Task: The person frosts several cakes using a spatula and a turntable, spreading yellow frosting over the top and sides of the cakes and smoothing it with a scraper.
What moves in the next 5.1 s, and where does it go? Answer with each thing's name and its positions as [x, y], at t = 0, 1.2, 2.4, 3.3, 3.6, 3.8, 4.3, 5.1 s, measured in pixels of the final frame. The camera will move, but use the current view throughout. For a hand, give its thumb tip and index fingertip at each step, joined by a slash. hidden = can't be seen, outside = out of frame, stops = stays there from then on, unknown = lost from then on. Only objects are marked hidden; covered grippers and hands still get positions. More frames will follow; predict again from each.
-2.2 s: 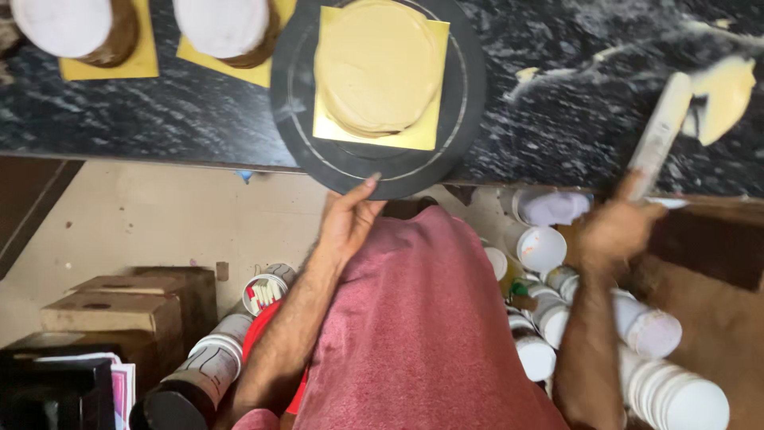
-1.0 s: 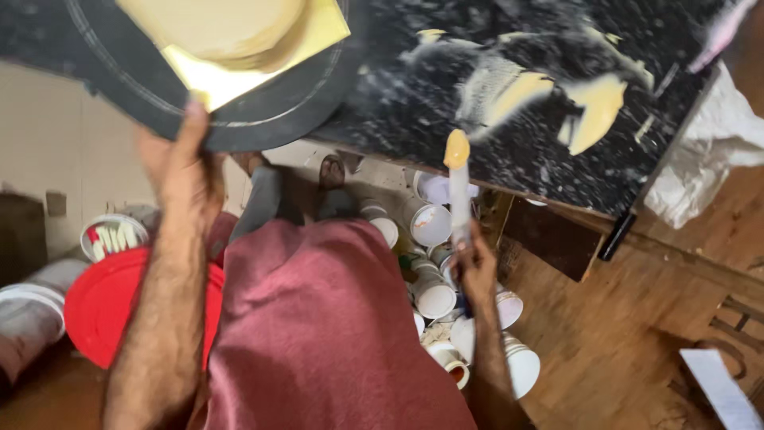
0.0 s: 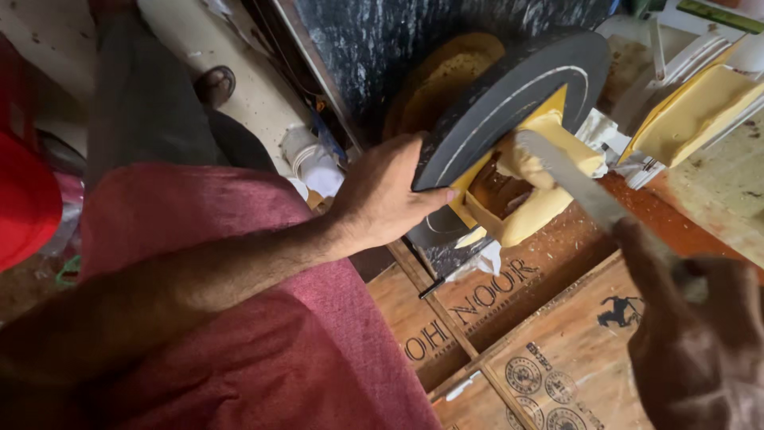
round black turntable: [511, 125] [497, 123] [552, 272] [504, 231] [550, 237] [536, 213] [524, 216] [519, 212]
yellow frosted cake on gold board: [534, 179] [513, 172] [576, 292] [526, 220] [560, 232] [539, 213] [530, 209] [532, 204]
blue-handled icing spatula: [591, 197] [583, 183] [532, 354] [482, 326] [474, 323] [468, 327] [497, 321] [510, 328]
left hand: [450, 190]/[434, 157] [474, 140]/[453, 89] [499, 253]/[479, 196] [483, 256]/[462, 224] [459, 300]/[450, 266] [412, 329]/[424, 284] [387, 341]/[414, 291] [402, 308]/[414, 261]
right hand: [657, 299]/[627, 234] [665, 266]/[618, 213] [562, 393]/[560, 383] [467, 348]/[490, 318] [461, 345]/[481, 314] [454, 351]/[476, 320] [449, 366]/[491, 339] [457, 375]/[497, 349]

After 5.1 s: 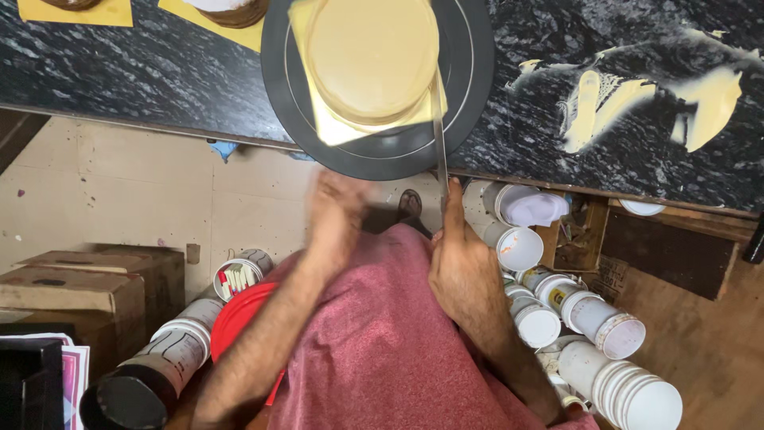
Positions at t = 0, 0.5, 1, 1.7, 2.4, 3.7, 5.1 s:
round black turntable: [377, 69] [322, 69] [392, 70] [396, 53] [400, 41] [376, 55] [380, 60]
yellow frosted cake on gold board: [371, 56] [330, 51] [395, 66] [392, 53] [412, 40] [392, 34] [390, 38]
blue-handled icing spatula: [441, 149] [579, 141] [584, 164] [576, 137] [597, 46] [496, 38] [401, 88]
left hand: [361, 203]/[353, 166] [328, 194]/[322, 171] [338, 175]/[300, 139] [366, 141]/[336, 107] [348, 129]/[339, 96] [342, 148]/[334, 129] [310, 125]/[304, 109]
right hand: [440, 234]/[462, 182] [568, 205]/[588, 175] [569, 211]/[575, 194] [584, 202]/[590, 170] [479, 142]/[550, 99] [515, 133]/[527, 83] [455, 167]/[451, 128]

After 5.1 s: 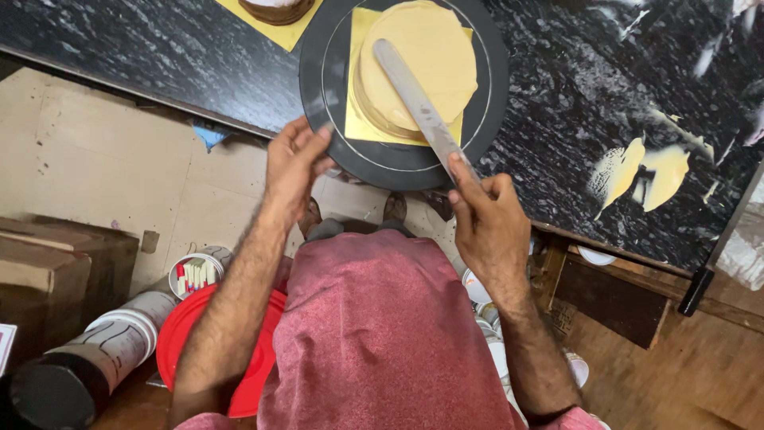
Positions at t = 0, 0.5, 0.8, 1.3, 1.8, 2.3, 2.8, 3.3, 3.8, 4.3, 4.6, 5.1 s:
round black turntable: [403, 86] [412, 73] [413, 82] [415, 79] [413, 77] [421, 78] [419, 84] [344, 70] [315, 88] [349, 109] [363, 100] [369, 57]
yellow frosted cake on gold board: [417, 68] [430, 62] [433, 68] [433, 64] [433, 61] [439, 63] [436, 73] [353, 65] [310, 100] [348, 128] [361, 117] [374, 61]
blue-handled icing spatula: [424, 116] [469, 120] [467, 123] [463, 121] [459, 118] [411, 126] [589, 131] [585, 162] stops
dark card scraper: hidden hidden hidden hidden hidden hidden hidden hidden outside outside outside [536, 119]
left hand: [327, 131]/[321, 114] [404, 196]/[397, 177] [365, 183]/[357, 148] [402, 223]/[395, 179] [403, 257]/[415, 204] [373, 181]/[362, 147] [353, 142]/[351, 129] [282, 141]/[278, 134] [275, 160]/[269, 157] [327, 184]/[313, 164] [321, 168]/[316, 152] [291, 104]/[291, 90]
right hand: [458, 196]/[461, 160] [485, 204]/[491, 168] [482, 208]/[487, 173] [479, 207]/[483, 171] [476, 206]/[481, 170] [433, 215]/[434, 180] [558, 180]/[581, 158] [533, 149]/[556, 123] outside outside outside [552, 113]/[555, 113]

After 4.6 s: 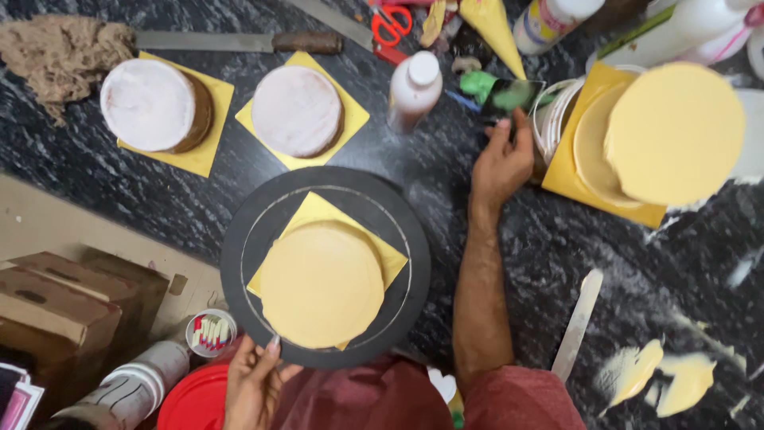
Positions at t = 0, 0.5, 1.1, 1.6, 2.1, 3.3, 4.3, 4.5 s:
round black turntable: [326, 268] [322, 247] [353, 243] [344, 253] [337, 254] [356, 257] stops
yellow frosted cake on gold board: [322, 284] [327, 251] [362, 240] [353, 243] [350, 249] [358, 252] stops
dark card scraper: [511, 98] [487, 312] [485, 353] [343, 375] [343, 379] [401, 353] [405, 336] [407, 335]
left hand: [272, 343]/[273, 321] [241, 296]/[249, 274] [270, 272]/[258, 240] [271, 285]/[263, 254] [269, 285]/[271, 267] [296, 379]/[311, 336] [264, 341]/[263, 287] [291, 396]/[315, 345]
right hand: [498, 128]/[512, 116] [500, 314]/[505, 311] [497, 351]/[496, 343] [345, 383]/[345, 365] [343, 387]/[346, 372] [401, 377]/[397, 372] [401, 359]/[398, 352] [401, 358]/[399, 351]

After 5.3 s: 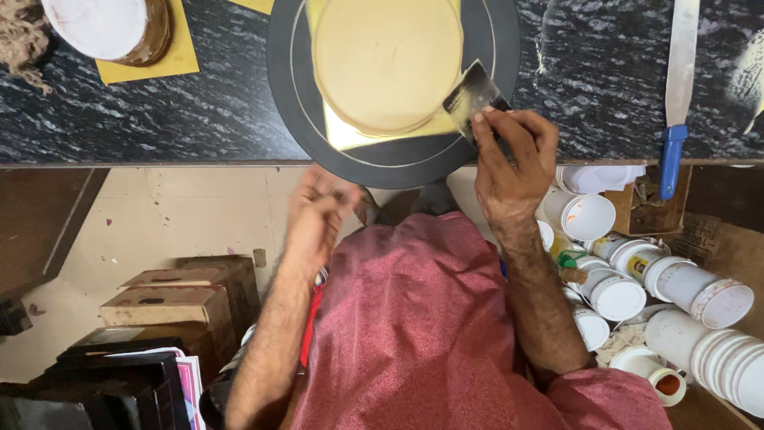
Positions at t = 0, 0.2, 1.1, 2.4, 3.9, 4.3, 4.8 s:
round black turntable: [393, 66] [390, 66] [392, 64] [391, 54] [361, 81] [378, 50] [362, 45]
yellow frosted cake on gold board: [388, 60] [387, 62] [386, 61] [397, 47] [360, 98] [379, 59] [360, 31]
dark card scraper: [476, 102] [474, 103] [460, 121] [554, 113] hidden [515, 20] hidden
left hand: [338, 206]/[332, 156] [369, 232]/[368, 179] [334, 199]/[308, 147] [326, 143]/[327, 126] [333, 180]/[326, 168] [337, 143]/[338, 136] [329, 186]/[327, 169]
right hand: [479, 133]/[473, 116] [478, 136]/[474, 119] [470, 145]/[469, 123] [537, 136]/[540, 118] outside [514, 27]/outside [460, 164]/[455, 157]

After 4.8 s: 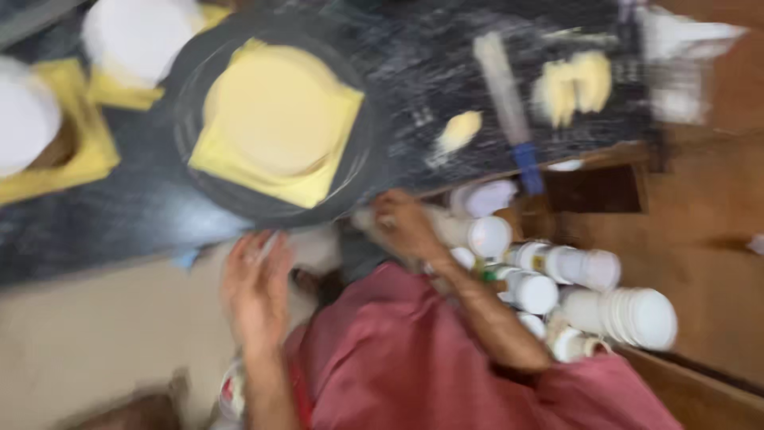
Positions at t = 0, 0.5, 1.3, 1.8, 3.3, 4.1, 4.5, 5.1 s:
round black turntable: [277, 123] [277, 123] [277, 123] [277, 123] [277, 123] [309, 117] [354, 157] [338, 167]
yellow frosted cake on gold board: [275, 111] [275, 111] [275, 111] [275, 111] [275, 111] [300, 106] [345, 144] [322, 168]
white triangular icing comb: hidden hidden hidden hidden hidden [480, 231] [495, 166] [416, 184]
left hand: [250, 258]/[246, 241] [214, 353]/[215, 342] [338, 343]/[337, 339] [334, 346]/[334, 341] [318, 364]/[307, 360] [298, 208]/[245, 180] [285, 188]/[262, 172] [298, 224]/[289, 214]
right hand: [379, 223]/[374, 218] [376, 266]/[365, 262] [364, 125]/[363, 120] [360, 111]/[359, 106] [381, 157]/[378, 155] [494, 259]/[485, 246] [496, 201]/[492, 193] [425, 207]/[430, 191]

